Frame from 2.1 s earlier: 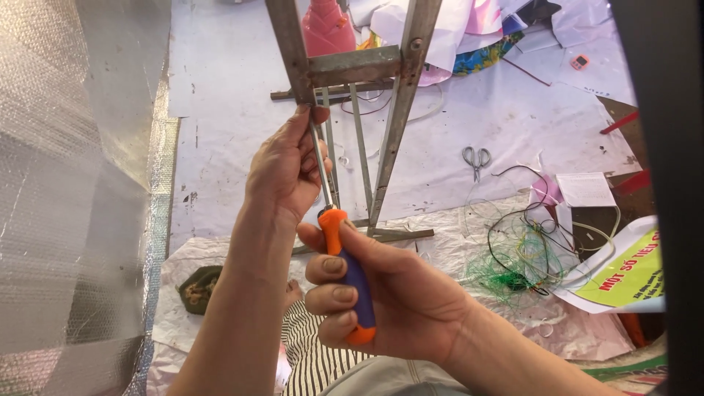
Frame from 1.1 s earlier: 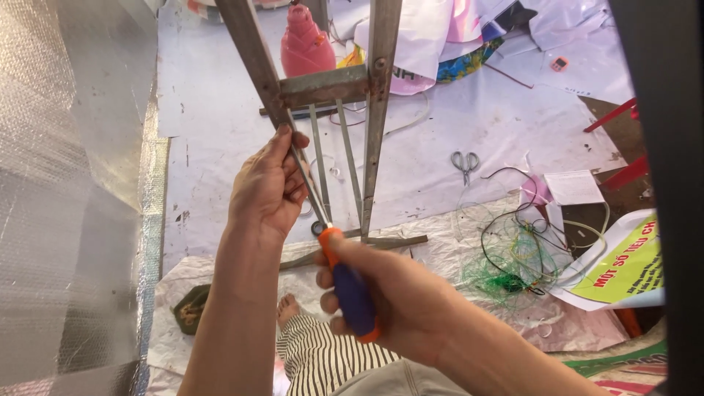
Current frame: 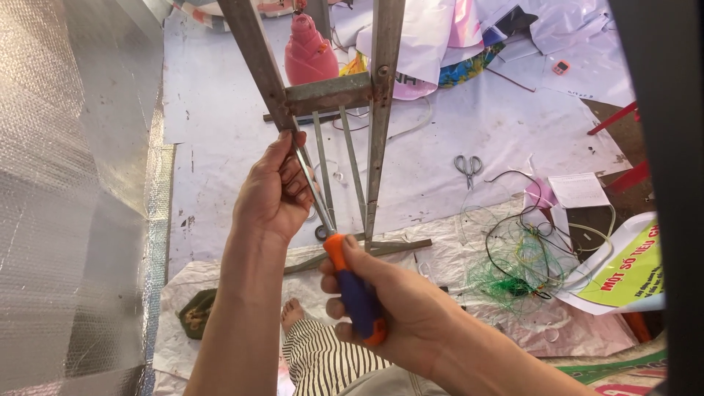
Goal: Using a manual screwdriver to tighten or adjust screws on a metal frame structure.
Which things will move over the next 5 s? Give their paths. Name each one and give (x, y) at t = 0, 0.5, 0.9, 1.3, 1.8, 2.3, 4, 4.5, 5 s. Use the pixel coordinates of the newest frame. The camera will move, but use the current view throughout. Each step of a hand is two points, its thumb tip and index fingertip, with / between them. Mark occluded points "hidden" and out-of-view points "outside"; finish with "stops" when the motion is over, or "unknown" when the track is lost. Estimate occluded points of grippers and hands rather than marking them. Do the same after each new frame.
orange and blue screwdriver: (336, 247) (341, 247) (350, 243) (350, 242) (330, 253) (290, 261) (606, 246) hidden hidden
grey metal frame stand: (328, 93) (330, 95) (336, 94) (337, 100) (335, 99) (341, 94) (265, 133) (288, 136) (264, 138)
left hand: (282, 133)/(298, 138) (282, 133)/(297, 136) (289, 131)/(305, 136) (292, 136)/(309, 141) (287, 136)/(309, 141) (294, 140)/(314, 144) (242, 153)/(248, 154) (255, 159)/(268, 161) (238, 163)/(254, 164)
right hand: (349, 236)/(327, 269) (344, 241)/(337, 258) (345, 238)/(341, 257) (352, 243)/(347, 262) (336, 248)/(321, 272) (298, 247)/(275, 284) (589, 256)/(590, 268) unknown

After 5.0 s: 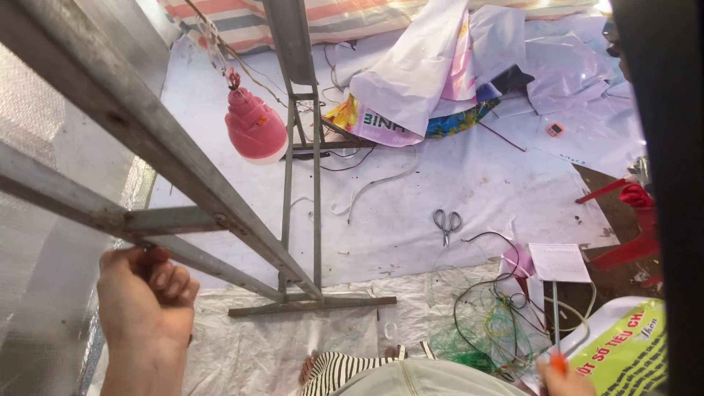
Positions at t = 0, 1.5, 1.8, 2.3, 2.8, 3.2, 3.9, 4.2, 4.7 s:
orange and blue screwdriver: hidden (230, 152) (253, 108) (379, 24) (378, 105) (442, 266) (280, 344) (289, 337) (298, 337)
grey metal frame stand: (174, 221) (198, 231) (205, 211) (278, 150) (289, 195) (307, 174) (270, 165) (267, 162) (260, 179)
left hand: (137, 250)/(149, 256) (137, 238)/(202, 258) (142, 222)/(220, 244) (213, 186)/(267, 190) (239, 209)/(269, 223) (234, 208)/(262, 221) (203, 211)/(238, 207) (202, 207)/(235, 211) (190, 231)/(235, 210)

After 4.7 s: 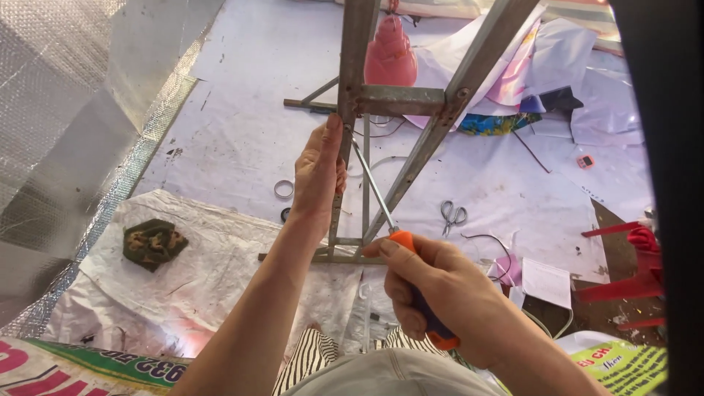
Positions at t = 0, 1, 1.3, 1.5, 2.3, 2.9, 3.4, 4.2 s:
orange and blue screwdriver: (400, 242) (395, 243) (382, 241) (384, 241) (394, 236) (388, 241) stops
grey metal frame stand: (400, 101) (414, 92) stops
left hand: (332, 123)/(350, 128) (349, 123)/(359, 120) (350, 124)/(360, 117) stops
right hand: (389, 244)/(366, 258) (401, 229)/(378, 239) (397, 218)/(363, 232) (371, 232)/(355, 247) (412, 213)/(375, 231) (405, 221)/(368, 236) (399, 218)/(376, 241) (391, 221)/(379, 239)

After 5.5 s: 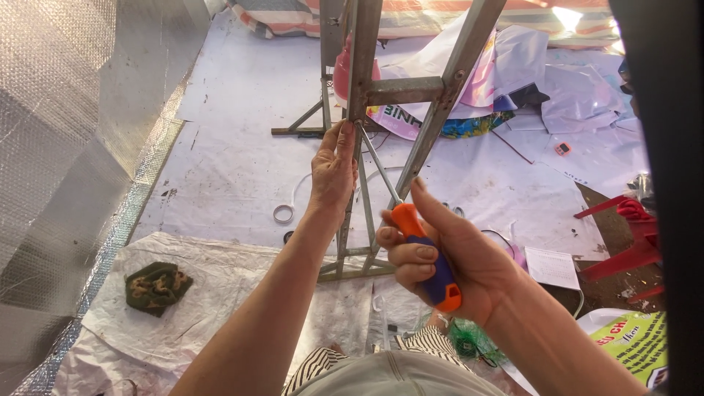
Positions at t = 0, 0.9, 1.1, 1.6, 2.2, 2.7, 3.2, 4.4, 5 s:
orange and blue screwdriver: (405, 219) (399, 220) (395, 225) (394, 227) (393, 227) (395, 226) (394, 224) (402, 216) (399, 219)
right hand: (417, 187)/(388, 213) (411, 192)/(384, 222) (403, 203)/(388, 226) (401, 207)/(385, 231) (406, 204)/(376, 232) (409, 203)/(379, 227) (407, 202)/(383, 230) (412, 186)/(390, 206) (410, 185)/(381, 209)

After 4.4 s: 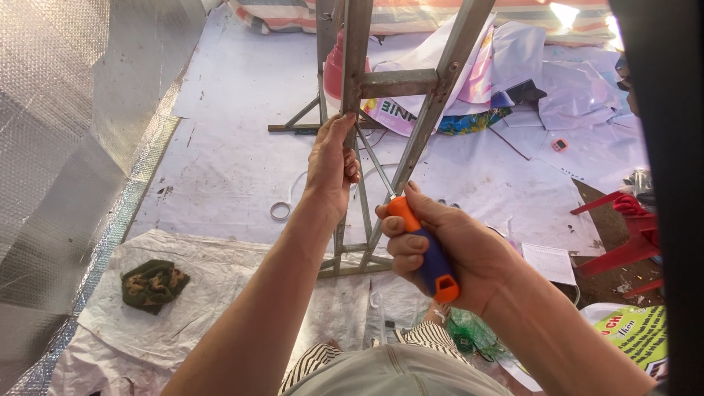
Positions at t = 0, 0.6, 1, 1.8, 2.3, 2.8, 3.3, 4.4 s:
orange and blue screwdriver: (401, 212) (399, 215) (402, 214) (413, 204) (403, 221) (424, 214) (419, 228) (418, 218)
left hand: (346, 118)/(350, 115) (348, 119)/(352, 119) (355, 122)/(358, 121) (359, 126)/(387, 135) (360, 127)/(377, 145) (370, 125)/(391, 136) (372, 131)/(387, 145) (352, 121)/(373, 125)
right hand: (412, 182)/(390, 203) (410, 181)/(381, 205) (408, 180)/(394, 211) (417, 172)/(398, 193) (417, 241)/(415, 238) (442, 233)/(416, 220) (441, 227)/(417, 241) (436, 198)/(403, 219)

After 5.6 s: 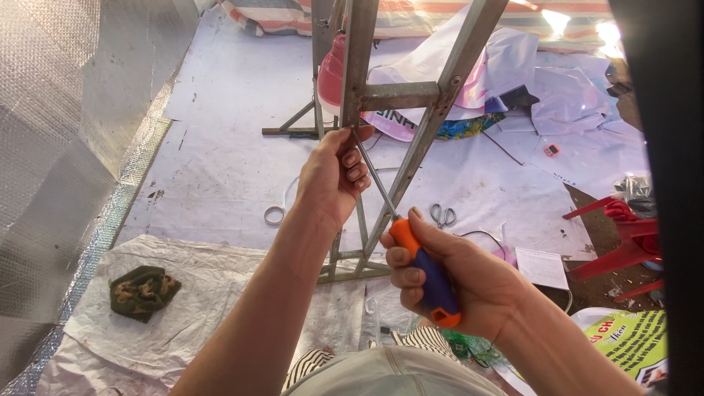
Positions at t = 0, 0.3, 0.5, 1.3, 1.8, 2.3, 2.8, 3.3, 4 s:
orange and blue screwdriver: (404, 233) (409, 228) (405, 230) (405, 233) (405, 234) (398, 240) (399, 233) (403, 226) (417, 214)
left hand: (343, 128)/(368, 129) (341, 129)/(369, 131) (345, 129)/(368, 130) (343, 129)/(355, 136) (342, 131)/(351, 139) (343, 130)/(351, 138) (340, 129)/(341, 138) (343, 151)/(344, 151) (339, 128)/(358, 122)
right hand: (416, 206)/(392, 235) (425, 197)/(411, 235) (418, 202)/(398, 230) (416, 200)/(395, 229) (412, 199)/(397, 232) (400, 209)/(388, 237) (408, 200)/(392, 230) (414, 190)/(400, 233) (419, 199)/(403, 205)

